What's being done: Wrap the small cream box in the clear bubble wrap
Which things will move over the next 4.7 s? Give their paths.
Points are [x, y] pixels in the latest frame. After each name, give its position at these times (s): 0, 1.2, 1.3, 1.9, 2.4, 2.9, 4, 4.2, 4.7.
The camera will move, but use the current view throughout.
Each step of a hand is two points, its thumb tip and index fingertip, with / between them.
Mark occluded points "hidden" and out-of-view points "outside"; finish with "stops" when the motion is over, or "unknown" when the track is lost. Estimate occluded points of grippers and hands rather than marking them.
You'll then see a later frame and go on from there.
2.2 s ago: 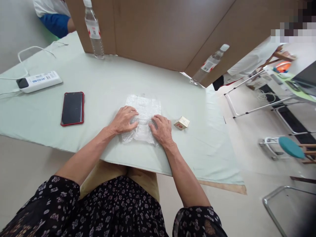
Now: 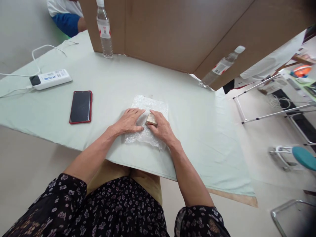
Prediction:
clear bubble wrap sheet: [146, 122] [146, 122] [146, 122] [149, 113] [150, 112] [150, 114] [149, 112] [150, 112] [154, 112]
left hand: [142, 127]/[145, 112] [137, 117]/[142, 105] [136, 115]/[141, 104] [148, 119]/[144, 118] [146, 116]/[143, 116] [147, 118]/[144, 118] [139, 117]/[131, 111] [139, 117]/[131, 116] [145, 116]/[144, 114]
right hand: [150, 124]/[148, 110] [154, 124]/[156, 110] [153, 132]/[153, 120] [152, 116]/[153, 118] [151, 115]/[153, 116] [157, 115]/[157, 114] [148, 122]/[145, 119] stops

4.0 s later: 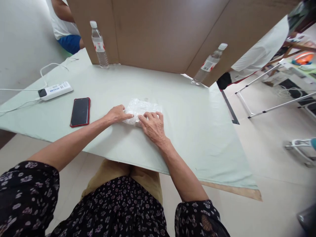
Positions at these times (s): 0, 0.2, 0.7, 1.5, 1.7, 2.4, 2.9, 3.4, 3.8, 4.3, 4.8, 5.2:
clear bubble wrap sheet: [142, 112] [142, 112] [146, 112] [149, 115] [151, 116] [151, 116] [152, 116] [148, 114] stops
left hand: [133, 117]/[125, 112] [133, 118]/[125, 116] [138, 115]/[136, 113] [139, 118]/[143, 117] [140, 120]/[144, 119] [141, 121]/[146, 120] [141, 121]/[146, 118] [143, 120]/[146, 119] [142, 120]/[147, 115] [140, 118]/[141, 114] [143, 119]/[142, 117] [143, 120]/[147, 111]
right hand: [141, 121]/[138, 118] [140, 121]/[137, 117] [140, 121]/[138, 116] [151, 118]/[153, 112] [159, 122]/[164, 116] [155, 120]/[166, 116] [158, 123]/[167, 119] [151, 119]/[162, 107] [146, 115]/[153, 106] [143, 123]/[144, 109] [152, 116]/[154, 107] [148, 114]/[146, 107]

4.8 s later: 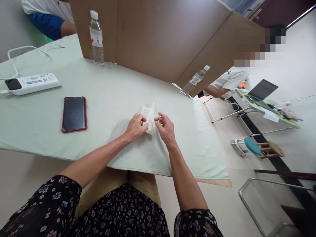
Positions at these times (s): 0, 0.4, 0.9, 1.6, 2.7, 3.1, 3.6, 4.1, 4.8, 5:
small cream box: hidden hidden hidden [145, 125] [146, 128] [145, 130] [146, 134] stops
clear bubble wrap sheet: [148, 118] [147, 118] [148, 118] [147, 124] [146, 125] [146, 125] [146, 131] stops
left hand: [146, 124]/[145, 123] [146, 125]/[149, 117] [146, 125]/[148, 121] [146, 125]/[146, 120] [149, 126]/[148, 122] [148, 126]/[147, 119] [147, 132]/[148, 120] stops
right hand: [155, 121]/[157, 113] [150, 119]/[148, 112] [149, 113]/[151, 113] [146, 125]/[144, 123] [149, 126]/[145, 123] [149, 125]/[146, 120] [149, 122]/[147, 122] [153, 118]/[152, 120] [153, 127]/[152, 128] [151, 128]/[150, 128]

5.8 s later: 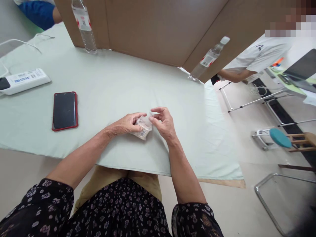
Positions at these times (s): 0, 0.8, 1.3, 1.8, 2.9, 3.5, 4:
small cream box: [142, 131] [142, 130] [141, 127] [140, 126] [136, 124] [138, 125] [140, 123]
clear bubble wrap sheet: [144, 127] [143, 126] [141, 125] [139, 126] [136, 124] [138, 125] [139, 125]
left hand: [143, 130]/[147, 115] [144, 127]/[147, 115] [144, 120]/[145, 117] [140, 122]/[143, 118] [139, 121]/[142, 120] [138, 120]/[139, 120] [137, 118]/[140, 114]
right hand: [149, 118]/[153, 111] [149, 116]/[150, 119] [145, 120]/[144, 121] [143, 121]/[140, 121] [143, 128]/[137, 126] [142, 129]/[136, 128] [153, 123]/[152, 118]

